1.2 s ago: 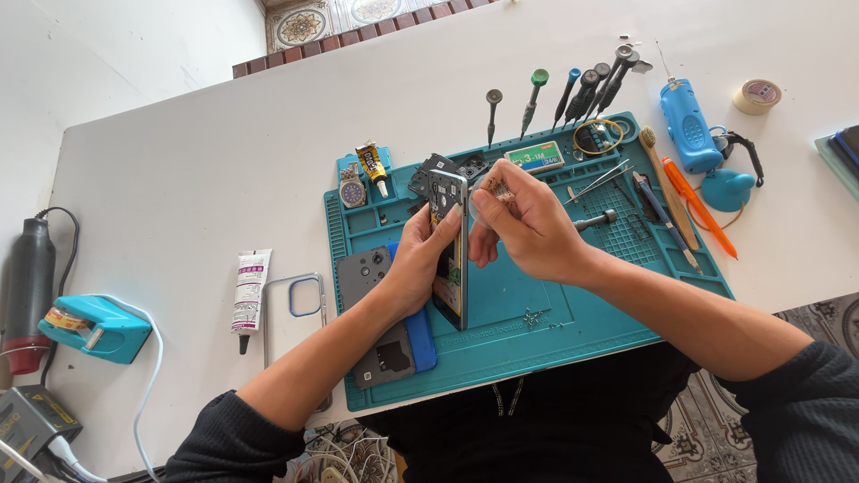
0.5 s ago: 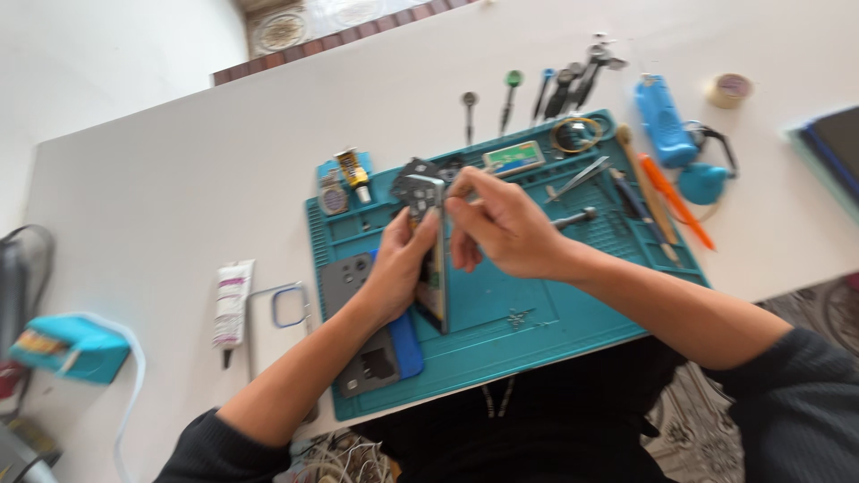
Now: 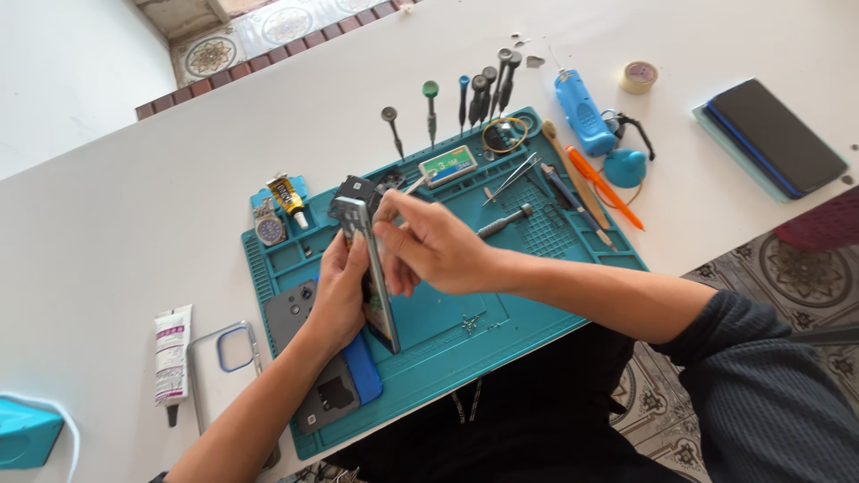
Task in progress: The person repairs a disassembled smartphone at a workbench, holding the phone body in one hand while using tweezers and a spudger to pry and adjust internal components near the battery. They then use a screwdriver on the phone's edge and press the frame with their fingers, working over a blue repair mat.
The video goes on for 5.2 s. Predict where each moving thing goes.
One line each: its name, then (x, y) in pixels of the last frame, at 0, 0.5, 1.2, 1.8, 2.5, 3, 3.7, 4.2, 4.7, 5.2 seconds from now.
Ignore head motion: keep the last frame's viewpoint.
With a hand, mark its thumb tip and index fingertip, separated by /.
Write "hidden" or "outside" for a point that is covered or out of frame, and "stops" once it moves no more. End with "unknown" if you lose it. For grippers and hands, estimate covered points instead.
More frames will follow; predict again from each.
thin flat pry card: (387, 217) (374, 243) (371, 245) (375, 240) (389, 230) (389, 233) (383, 239) (383, 243) (369, 247) (380, 212)
left hand: (358, 234)/(377, 231) (336, 236)/(384, 251) (334, 240)/(384, 252) (332, 240)/(380, 255) (348, 238)/(375, 250) (345, 241)/(380, 249) (340, 232)/(372, 253) (337, 234)/(369, 252) (323, 229)/(364, 251) (337, 229)/(365, 249)
right hand: (378, 229)/(382, 238) (368, 252)/(369, 263) (374, 250)/(381, 259) (367, 250)/(378, 255) (374, 245)/(380, 249) (373, 249)/(381, 256) (371, 260)/(380, 260) (367, 262)/(370, 264) (381, 251)/(343, 234) (382, 239)/(368, 180)

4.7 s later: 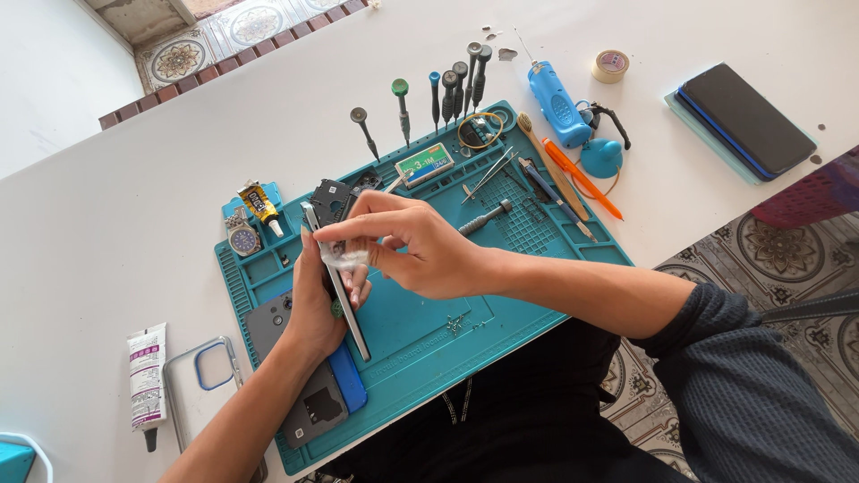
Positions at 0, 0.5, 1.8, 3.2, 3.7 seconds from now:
thin flat pry card: (346, 252) (356, 217) (367, 233) (375, 240) (376, 246)
left hand: (300, 236)/(344, 256) (314, 235)/(345, 254) (323, 231)/(356, 242) (328, 238)/(358, 248) (329, 241)/(356, 248)
right hand: (360, 255)/(319, 241) (359, 245)/(340, 184) (353, 244)/(354, 251) (356, 244)/(370, 267) (359, 252)/(364, 274)

